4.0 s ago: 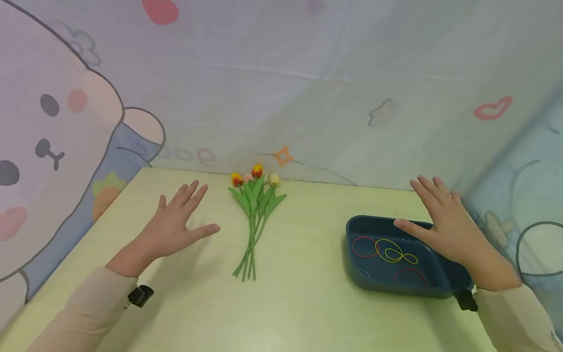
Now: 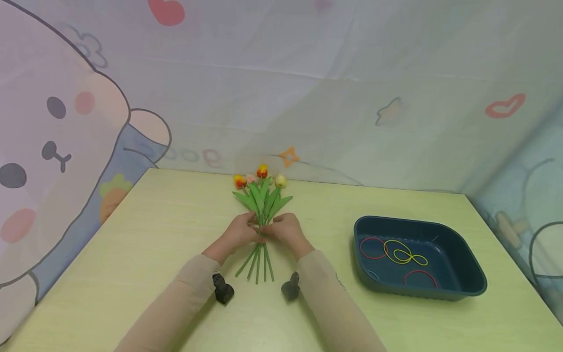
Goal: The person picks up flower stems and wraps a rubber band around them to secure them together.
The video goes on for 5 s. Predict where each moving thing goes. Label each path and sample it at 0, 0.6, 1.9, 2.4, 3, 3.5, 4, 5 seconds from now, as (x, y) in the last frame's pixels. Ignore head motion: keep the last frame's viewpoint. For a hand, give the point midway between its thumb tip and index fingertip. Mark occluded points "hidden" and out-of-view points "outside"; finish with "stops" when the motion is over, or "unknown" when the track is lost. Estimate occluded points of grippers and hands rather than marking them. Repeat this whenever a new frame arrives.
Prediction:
bunch of artificial tulips: (262, 214) (262, 215) (262, 212) (262, 203) (265, 191) (266, 189) (271, 193) (271, 204)
left hand: (260, 221) (262, 223) (263, 223) (264, 217) (269, 204) (272, 200) (276, 204) (284, 226)
right hand: (268, 222) (267, 227) (263, 224) (262, 217) (273, 207) (267, 232) (267, 250) (278, 248)

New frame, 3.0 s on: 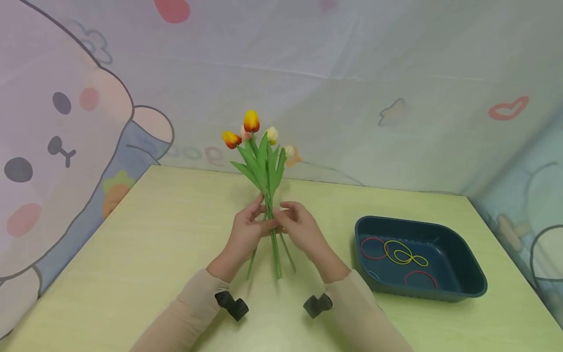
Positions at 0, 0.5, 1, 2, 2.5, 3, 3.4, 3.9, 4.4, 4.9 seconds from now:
bunch of artificial tulips: (267, 190) (268, 188) (273, 192) (273, 202) (273, 205) (271, 205) (271, 209) (271, 210) (263, 205) (260, 202)
left hand: (271, 203) (274, 198) (278, 203) (286, 224) (287, 215) (288, 214) (290, 223) (292, 224) (284, 216) (280, 212)
right hand: (275, 205) (268, 230) (268, 248) (279, 246) (288, 250) (293, 252) (298, 255) (303, 260) (341, 244) (385, 235)

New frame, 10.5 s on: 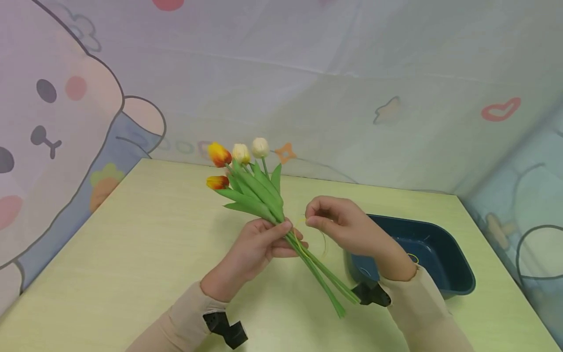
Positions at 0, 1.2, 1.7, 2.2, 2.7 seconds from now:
bunch of artificial tulips: (274, 214) (259, 207) (238, 192) (230, 189) (234, 187)
yellow rubber band: (309, 238) (299, 239) (280, 226) (264, 233) (273, 235)
left hand: (291, 224) (267, 219) (249, 195) (248, 189) (260, 198)
right hand: (304, 221) (328, 230) (301, 241) (257, 277) (278, 274)

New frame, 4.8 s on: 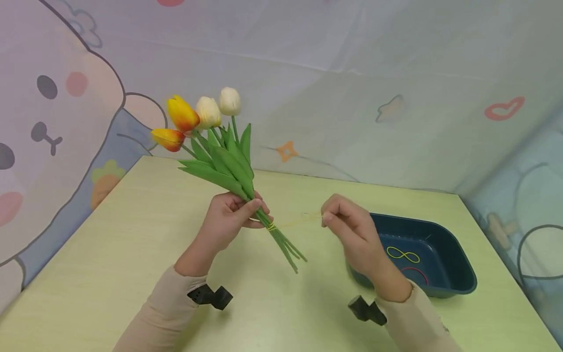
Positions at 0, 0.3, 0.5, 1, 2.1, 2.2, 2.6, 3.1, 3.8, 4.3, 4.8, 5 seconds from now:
bunch of artificial tulips: (242, 188) (240, 190) (227, 182) (225, 179) (228, 183) (228, 182) (231, 180) (243, 191) (249, 198) (251, 199) (255, 202) (262, 206)
yellow rubber band: (287, 223) (277, 226) (258, 211) (263, 215) (263, 213) (265, 213) (270, 218) (269, 238) (267, 239) (267, 240) (270, 246) (275, 252)
left hand: (263, 202) (254, 200) (242, 187) (251, 192) (244, 188) (244, 187) (255, 193) (258, 201) (257, 201) (257, 202) (263, 206) (269, 212)
right hand: (318, 219) (304, 221) (278, 237) (269, 243) (266, 239) (259, 245) (272, 248) (297, 255) (299, 287) (297, 287) (298, 282) (295, 275)

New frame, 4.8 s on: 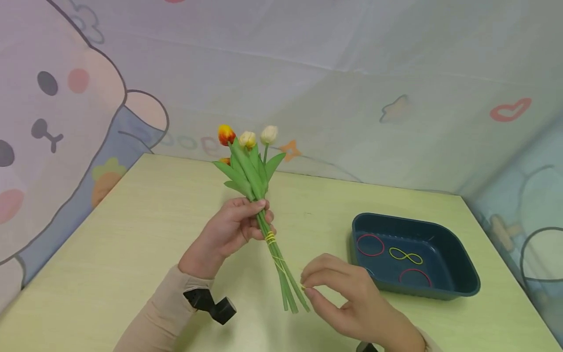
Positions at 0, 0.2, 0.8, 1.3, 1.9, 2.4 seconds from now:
bunch of artificial tulips: (259, 202) (265, 207) (279, 218) (277, 218) (270, 218) (237, 205)
yellow rubber band: (274, 247) (279, 254) (291, 263) (289, 267) (277, 269) (235, 254)
left hand: (267, 206) (273, 212) (287, 226) (289, 226) (280, 230) (247, 220)
right hand: (302, 284) (300, 277) (294, 257) (297, 273) (301, 281) (356, 260)

